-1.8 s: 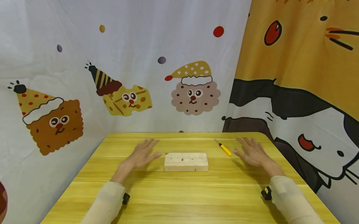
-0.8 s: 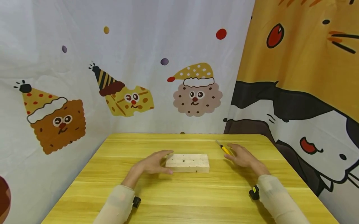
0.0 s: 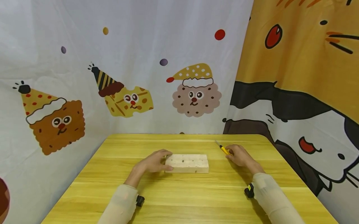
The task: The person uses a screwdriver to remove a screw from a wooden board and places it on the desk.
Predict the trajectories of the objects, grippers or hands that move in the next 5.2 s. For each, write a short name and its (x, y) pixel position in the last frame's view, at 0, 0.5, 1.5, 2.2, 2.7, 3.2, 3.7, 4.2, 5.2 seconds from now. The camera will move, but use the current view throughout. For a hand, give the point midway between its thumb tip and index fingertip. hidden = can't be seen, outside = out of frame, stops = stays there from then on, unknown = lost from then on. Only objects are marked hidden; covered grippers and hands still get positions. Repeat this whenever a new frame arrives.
yellow-handled screwdriver: (224, 149) (224, 150) (219, 139) (198, 147) (190, 148) (189, 148) (188, 149) (188, 149) (185, 149)
right hand: (227, 154) (231, 154) (226, 136) (202, 140) (193, 141) (192, 141) (191, 142) (189, 143) (185, 142)

